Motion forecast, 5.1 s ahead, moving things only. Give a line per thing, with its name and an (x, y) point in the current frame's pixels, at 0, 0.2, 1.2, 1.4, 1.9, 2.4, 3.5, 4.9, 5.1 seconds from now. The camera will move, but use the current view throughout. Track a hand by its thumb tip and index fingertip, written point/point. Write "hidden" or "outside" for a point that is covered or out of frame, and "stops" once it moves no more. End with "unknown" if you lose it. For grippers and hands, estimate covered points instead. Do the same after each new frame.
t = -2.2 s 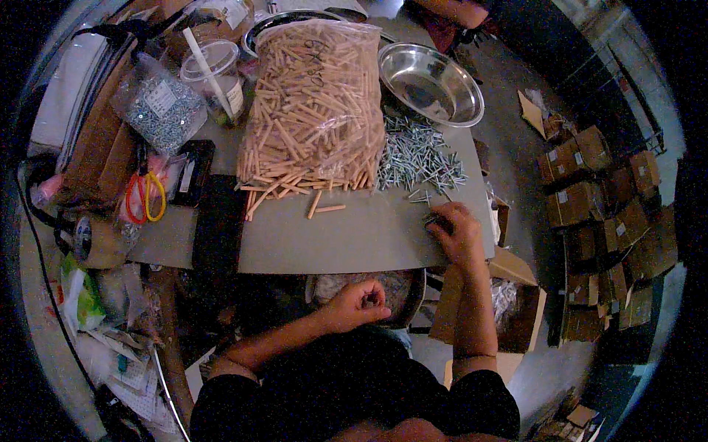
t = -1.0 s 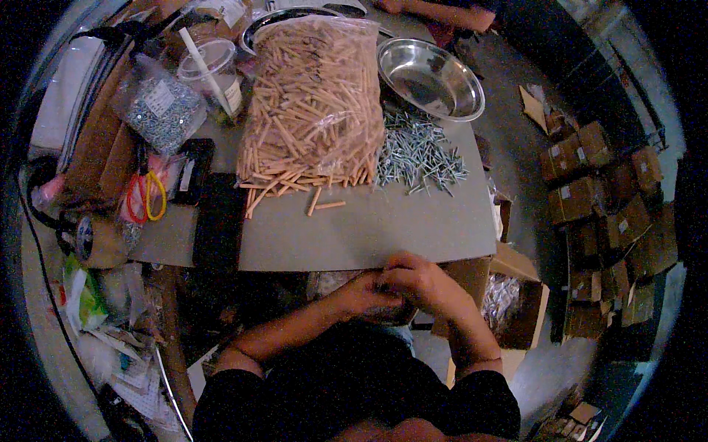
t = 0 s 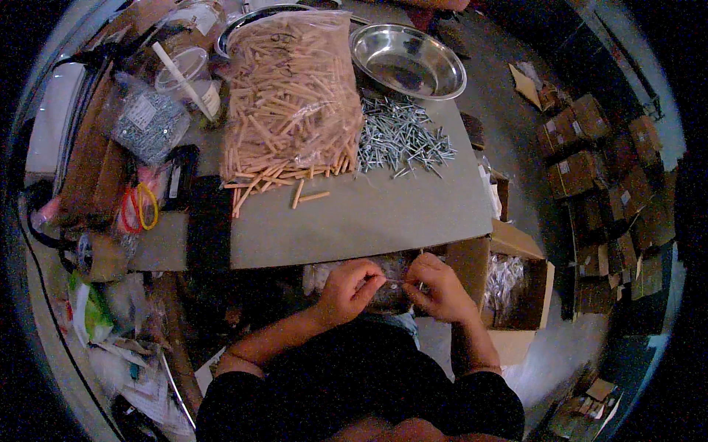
wooden dowel: (314, 197) (314, 197) (321, 202) (355, 214) (390, 211) (393, 247) hidden hidden hidden
small clear plastic bag: (394, 287) (446, 268) hidden hidden hidden hidden hidden hidden hidden
small clear plastic bag: hidden hidden hidden (360, 290) (369, 283) (371, 286) (368, 290) (387, 277) (397, 272)
small bunch of metal screws: hidden hidden hidden hidden hidden hidden (409, 180) (429, 219) (402, 252)
left hand: (382, 284)/(378, 278) (379, 288)/(377, 278) (366, 290)/(369, 275) (370, 301)/(373, 290) (371, 287)/(370, 278) (377, 286)/(375, 278) (382, 306)/(381, 288) (402, 293)/(396, 283) (407, 288)/(406, 279)
right hand: (407, 288)/(414, 282) (456, 275)/(463, 274) (342, 210)/(329, 197) (369, 219)/(360, 209) (387, 221)/(386, 208) (399, 243)/(400, 229) (414, 188)/(412, 177) (435, 227)/(431, 212) (416, 255)/(408, 242)

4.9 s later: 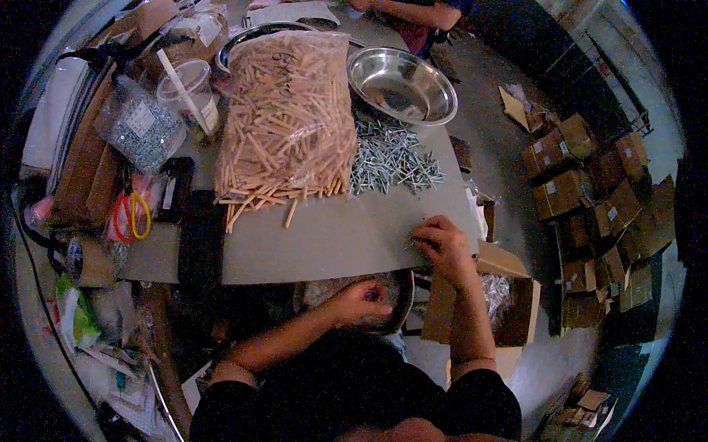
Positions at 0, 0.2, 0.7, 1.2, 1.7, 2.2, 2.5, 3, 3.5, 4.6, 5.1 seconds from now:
wooden dowel: (291, 213) (291, 213) (291, 213) (291, 213) (291, 213) (291, 213) (291, 213) (317, 237) (348, 282) hidden hidden
small clear plastic bag: (374, 295) (384, 290) (379, 306) (382, 314) (501, 292) hidden hidden hidden hidden hidden hidden
small bunch of metal screws: (416, 240) (389, 271) hidden hidden hidden hidden hidden hidden hidden hidden hidden
left hand: (390, 311)/(383, 301) (394, 306)/(393, 297) (393, 319)/(391, 300) (379, 308)/(374, 306) (365, 307)/(371, 291) (376, 284)/(376, 276) (363, 286)/(363, 273) (344, 310)/(345, 307) (363, 313)/(359, 300) (369, 313)/(361, 304) (349, 289)/(347, 288)
right hand: (421, 247)/(417, 233) (403, 274)/(396, 262) (392, 313)/(388, 304) (389, 314)/(391, 306) (501, 288)/(509, 294) (402, 271)/(408, 265) (341, 246)/(331, 232) (320, 247)/(313, 235) (358, 281)/(358, 267) (370, 257)/(371, 221) (357, 260)/(367, 211)

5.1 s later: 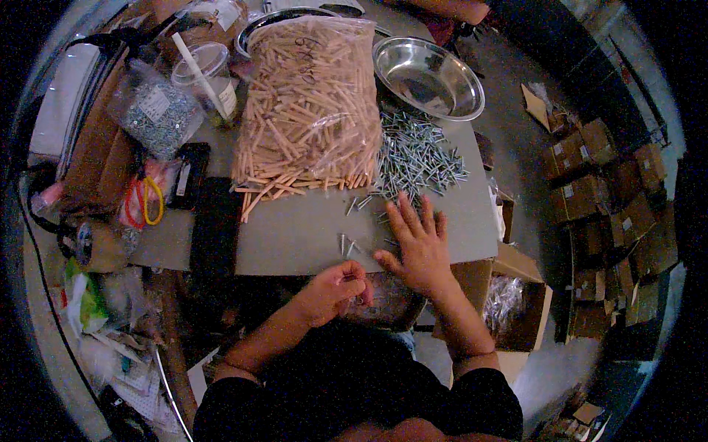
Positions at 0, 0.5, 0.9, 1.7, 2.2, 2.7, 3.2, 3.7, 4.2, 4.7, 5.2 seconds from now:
small clear plastic bag: (361, 291) (352, 291) (346, 300) (352, 291) (362, 306) (376, 300) (395, 308) (506, 290) hidden hidden hidden
small bunch of metal screws: (347, 244) (347, 244) (342, 252) (314, 259) (347, 305) hidden hidden hidden hidden hidden hidden
left hand: (366, 285)/(364, 284) (353, 291)/(357, 289) (346, 325)/(351, 315) (360, 307)/(362, 295) (375, 327)/(383, 302) (383, 311)/(381, 290) (385, 298)/(381, 294) (366, 302)/(371, 292) (378, 294)/(377, 288) (366, 280)/(365, 275) (363, 296)/(365, 291)
right hand: (376, 255)/(390, 205) (403, 256)/(413, 228) (366, 253)/(372, 245) (345, 261)/(337, 248) (372, 317)/(365, 304) (392, 317)/(396, 307) (409, 308)/(416, 302) (502, 296)/(508, 293) (360, 227)/(356, 217) (341, 207)/(332, 194) (412, 291)/(415, 286)

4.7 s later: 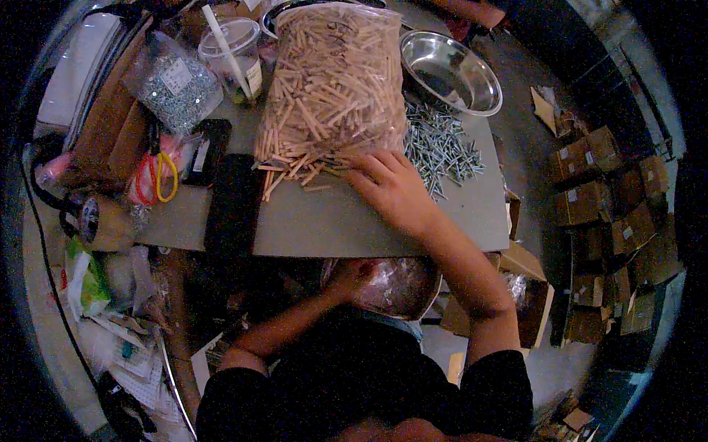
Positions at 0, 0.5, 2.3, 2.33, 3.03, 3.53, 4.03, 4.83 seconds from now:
small clear plastic bag: hidden (383, 286) (389, 289) (390, 288) (394, 286) (409, 282) (414, 281) (413, 293)
small bunch of metal screws: hidden hidden hidden hidden (428, 227) (444, 230) (419, 273) hidden
left hand: (378, 271)/(376, 267) (378, 285)/(379, 280) (407, 302)/(403, 290) (407, 302)/(403, 290) (410, 300)/(405, 289) (424, 296)/(422, 283) (433, 302)/(440, 281) (407, 295)/(404, 287)
right hand: (366, 191)/(357, 177) (431, 279)/(434, 273) (422, 272)/(421, 261) (429, 253)/(430, 241) (438, 239)/(440, 228) (454, 238)/(454, 225) (438, 287)/(431, 276) (417, 296)/(422, 289)

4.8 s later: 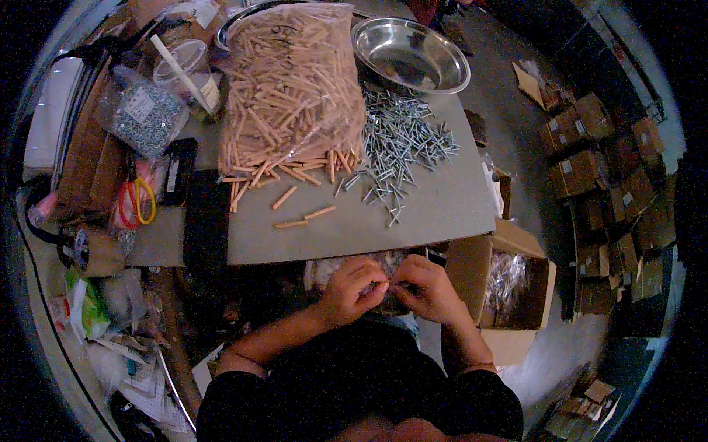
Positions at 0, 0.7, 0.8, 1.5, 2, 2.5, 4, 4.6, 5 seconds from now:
wooden dowel: (320, 212) (320, 212) (320, 212) (340, 217) (404, 275) (387, 281) hidden hidden hidden
small clear plastic bag: (391, 287) (517, 271) hidden hidden hidden hidden hidden hidden hidden
small clear plastic bag: hidden hidden hidden (363, 279) (365, 295) (378, 290) (382, 280) (392, 286) (451, 272)
small bunch of metal screws: hidden hidden hidden hidden (395, 214) (395, 214) (382, 269) hidden hidden
left hand: (385, 289)/(381, 281) (380, 300)/(394, 296) (383, 298)/(394, 291) (370, 278)/(375, 270) (370, 287)/(368, 289) (388, 304)/(387, 291) (402, 297)/(408, 273) (386, 285)/(384, 279) (382, 290)/(385, 282)
right hand: (395, 289)/(398, 282) (513, 272)/(525, 276) (482, 260)/(492, 258) (355, 228)/(344, 213) (415, 265)/(414, 258) (392, 278)/(400, 269) (403, 286)/(391, 274) (397, 287)/(399, 280) (470, 278)/(477, 277)

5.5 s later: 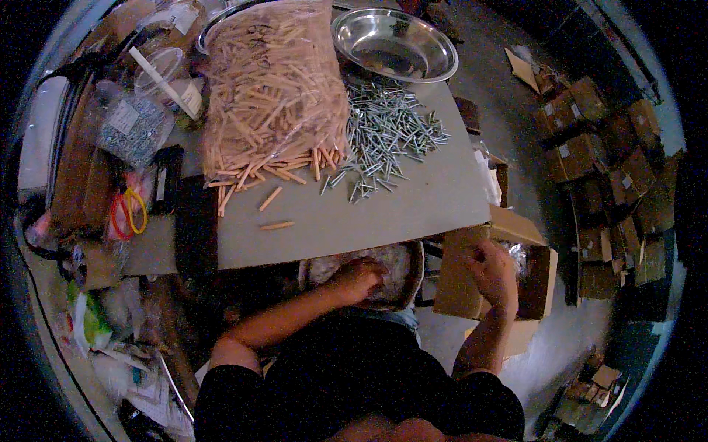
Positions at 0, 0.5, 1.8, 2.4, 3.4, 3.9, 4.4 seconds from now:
wooden dowel: (277, 225) (277, 225) (391, 267) hidden hidden hidden hidden
small clear plastic bag: hidden (360, 264) (363, 285) (362, 281) (371, 278) (380, 279) (461, 262)
small bunch of metal screws: hidden hidden (391, 184) (401, 184) (368, 271) hidden hidden
left hand: (374, 286)/(380, 280) (368, 273)/(362, 271) (370, 297)/(360, 289) (376, 290)/(372, 281) (392, 298)/(397, 272) (372, 278)/(370, 271) (380, 282)/(382, 276)
right hand: (470, 258)/(475, 247) (410, 249)/(413, 235) (396, 275)/(398, 266) (397, 194)/(402, 186) (391, 284)/(379, 273) (387, 282)/(390, 272) (470, 271)/(480, 269)

